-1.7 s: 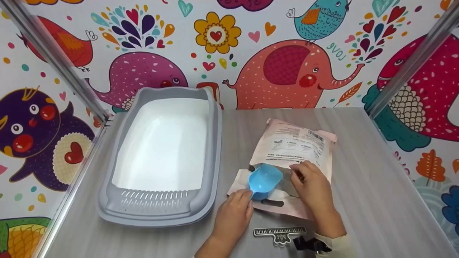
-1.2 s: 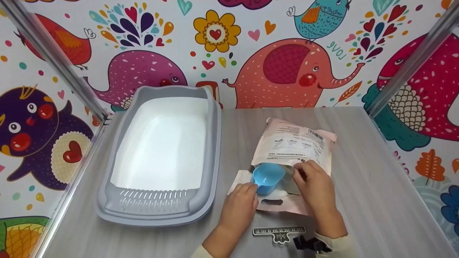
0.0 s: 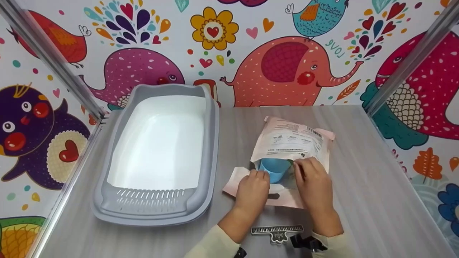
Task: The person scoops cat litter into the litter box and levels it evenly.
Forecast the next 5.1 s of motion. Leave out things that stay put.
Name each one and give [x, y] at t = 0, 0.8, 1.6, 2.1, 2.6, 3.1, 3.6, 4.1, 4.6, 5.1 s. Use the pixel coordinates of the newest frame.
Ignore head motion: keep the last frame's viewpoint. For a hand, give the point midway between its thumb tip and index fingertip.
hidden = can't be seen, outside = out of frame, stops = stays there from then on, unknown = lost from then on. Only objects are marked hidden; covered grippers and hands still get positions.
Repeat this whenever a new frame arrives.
blue plastic scoop: [273, 170] [279, 164] [283, 164] [282, 163] [281, 164] [280, 164] [279, 165] [277, 166] [273, 169] [272, 170]
left hand: [263, 181] [275, 173] [277, 170] [274, 177] [272, 183] [270, 176] [269, 178] [266, 181] [261, 188] [259, 189]

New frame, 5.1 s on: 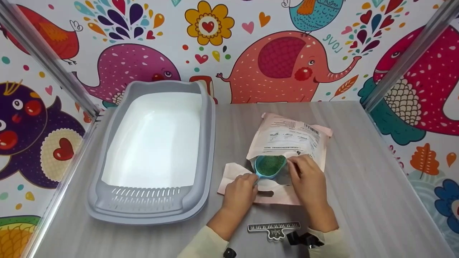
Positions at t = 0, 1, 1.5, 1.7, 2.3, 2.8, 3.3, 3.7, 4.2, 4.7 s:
blue plastic scoop: [269, 167] [269, 165] [268, 167] [265, 168] [259, 168] [243, 158] [211, 142] [198, 137] [183, 134] [172, 133]
left hand: [255, 186] [257, 180] [255, 181] [250, 183] [239, 190] [225, 183] [197, 171] [185, 166] [172, 162] [162, 157]

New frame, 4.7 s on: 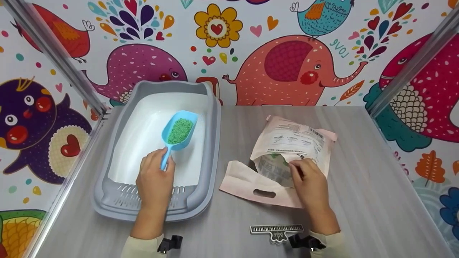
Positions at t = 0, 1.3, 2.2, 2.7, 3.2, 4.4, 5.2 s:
blue plastic scoop: [179, 133] [154, 134] [154, 140] [151, 138] [150, 137] [148, 132] [149, 133]
left hand: [167, 156] [147, 151] stops

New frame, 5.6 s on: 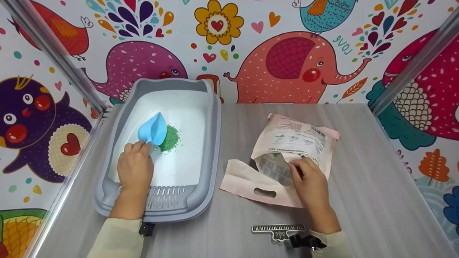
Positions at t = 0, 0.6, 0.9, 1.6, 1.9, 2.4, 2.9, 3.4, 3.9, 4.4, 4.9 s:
blue plastic scoop: [152, 131] [159, 132] [166, 130] [199, 126] [215, 132] [233, 147] [249, 167] [254, 175] [257, 175] [260, 175] [263, 172]
left hand: [147, 151] [149, 150] [155, 150] [184, 152] [199, 156] [217, 171] [230, 188] [234, 195] [240, 194] [244, 190] [252, 186]

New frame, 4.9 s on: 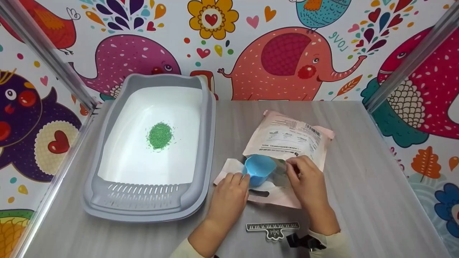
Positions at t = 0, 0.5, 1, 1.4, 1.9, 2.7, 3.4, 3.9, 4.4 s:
blue plastic scoop: [258, 170] [263, 167] [266, 162] [269, 160] [274, 162] [273, 161] [272, 161] stops
left hand: [246, 185] [253, 178] [263, 175] [264, 166] [267, 164] [266, 162] [263, 164] [262, 169] [262, 171]

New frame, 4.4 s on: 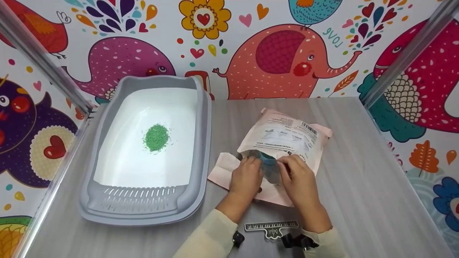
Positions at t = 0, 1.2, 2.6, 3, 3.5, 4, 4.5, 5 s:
blue plastic scoop: [266, 159] [261, 162] [259, 163] [258, 164] [256, 166] [251, 168] [241, 164] [224, 151]
left hand: [260, 170] [251, 179] [251, 179] [247, 181] [242, 185] [235, 189] [222, 189] [208, 180]

